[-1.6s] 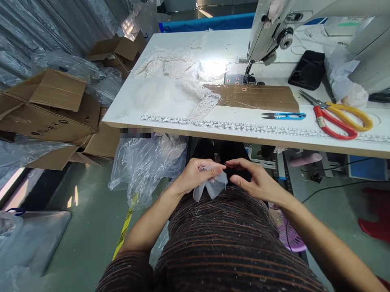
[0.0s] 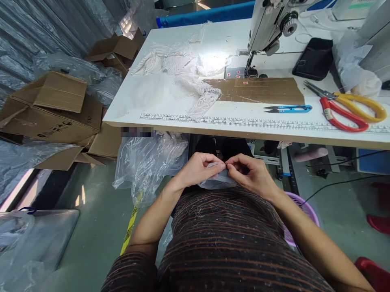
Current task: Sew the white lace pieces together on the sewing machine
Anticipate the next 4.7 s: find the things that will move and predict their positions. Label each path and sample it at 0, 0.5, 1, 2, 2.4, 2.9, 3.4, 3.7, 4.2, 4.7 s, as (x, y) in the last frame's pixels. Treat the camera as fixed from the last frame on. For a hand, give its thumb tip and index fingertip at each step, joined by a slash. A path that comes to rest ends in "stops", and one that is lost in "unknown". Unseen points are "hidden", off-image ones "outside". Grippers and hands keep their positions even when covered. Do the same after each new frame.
sheer white mesh fabric piece: (216, 176) (221, 179) (219, 180) (216, 190) (213, 186) (215, 191) (211, 188) (208, 184) (203, 186) (206, 172)
left hand: (229, 169)/(225, 170) (230, 169)/(226, 172) (226, 172)/(223, 174) (227, 176)/(222, 179) (227, 172)/(221, 176) (229, 181)/(223, 184) (227, 175)/(222, 177) (230, 173)/(228, 167) (221, 182)/(219, 182) (224, 170)/(219, 168)
right hand: (228, 169)/(226, 170) (236, 162)/(237, 164) (229, 160)/(232, 168) (238, 157)/(238, 161) (221, 165)/(226, 173) (236, 157)/(237, 160) (226, 166)/(229, 170) (227, 161)/(230, 168) (221, 180)/(220, 185) (236, 174)/(237, 166)

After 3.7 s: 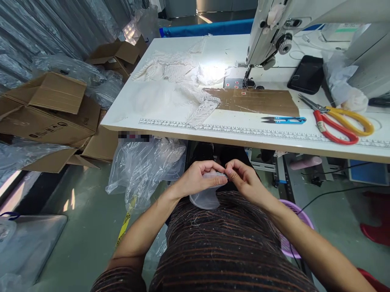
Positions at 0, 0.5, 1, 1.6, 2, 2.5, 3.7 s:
sheer white mesh fabric piece: (206, 193) (201, 195) (204, 180) (217, 181) (205, 176) (207, 180) (217, 170)
left hand: (228, 182)/(226, 176) (220, 192)/(217, 190) (222, 179)/(217, 176) (221, 178)/(215, 177) (221, 175)/(218, 174) (222, 179)/(215, 182) (224, 179)/(218, 157)
right hand: (226, 170)/(228, 176) (219, 189)/(218, 195) (234, 182)/(235, 174) (221, 172)/(221, 175) (224, 168)/(225, 174) (224, 166)/(227, 174) (219, 171)/(215, 171)

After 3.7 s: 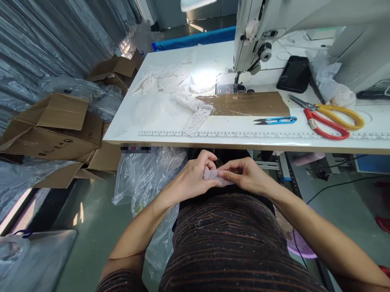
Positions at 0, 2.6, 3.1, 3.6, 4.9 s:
sheer white mesh fabric piece: (214, 175) (209, 102) stops
purple plastic basket: (296, 232) (296, 232) (303, 213) (311, 189) (335, 183)
left hand: (222, 183)/(215, 163) (256, 150)/(283, 140) (271, 164)/(295, 164) (289, 181)/(282, 178) (281, 180)/(275, 179)
right hand: (217, 176)/(214, 176) outside unknown

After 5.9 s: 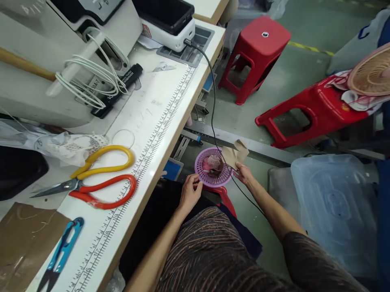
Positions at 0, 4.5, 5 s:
beige fabric scrap: (235, 155) outside outside
left hand: (201, 183)/(201, 177) outside unknown

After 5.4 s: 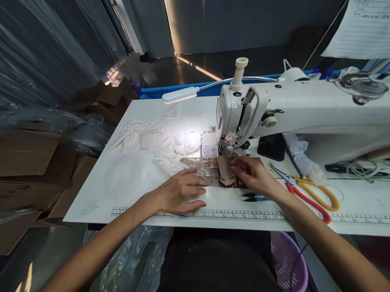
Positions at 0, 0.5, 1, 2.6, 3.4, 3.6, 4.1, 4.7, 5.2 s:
sheer white mesh fabric piece: (201, 169) (202, 173) (202, 173) (202, 173) (202, 173) (202, 173) (208, 170) stops
beige fabric scrap: (226, 170) (216, 165) (215, 163) (214, 148) (215, 141) stops
left hand: (205, 204)/(209, 196) (216, 152)/(216, 151) (213, 148)/(213, 151) (215, 163)/(211, 168) (207, 149)/(210, 150) (203, 155)/(207, 154) (206, 164)/(213, 152) (212, 171)/(219, 168) (210, 173)/(219, 167)
right hand: (231, 169)/(230, 168) (223, 175)/(221, 170) (221, 172)/(221, 167) (229, 166)/(222, 159) (230, 174)/(218, 167) (252, 216)/(235, 204) unknown

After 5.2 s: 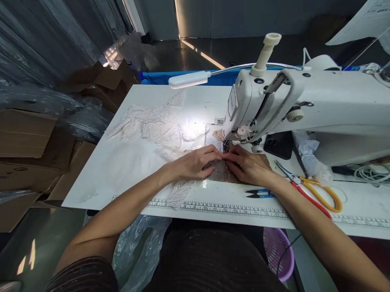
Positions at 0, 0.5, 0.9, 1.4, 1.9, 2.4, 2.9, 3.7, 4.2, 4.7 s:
sheer white mesh fabric piece: (216, 162) (218, 162) (219, 161) (223, 160) (223, 160) (222, 159) (220, 155) (217, 156) stops
left hand: (214, 167)/(223, 162) (219, 164)/(220, 166) (219, 166)/(217, 168) (223, 168)/(222, 170) (220, 167)/(221, 168) (221, 167)/(221, 169) (220, 167)/(219, 170) (221, 170)/(221, 168) (220, 163)/(221, 158) (221, 161)/(222, 155)
right hand: (229, 165)/(219, 158) (230, 165)/(219, 156) (231, 164)/(221, 156) (232, 166)/(220, 157) (235, 166)/(221, 158) (234, 166)/(222, 160) (239, 161)/(227, 155) (232, 176)/(221, 168) stops

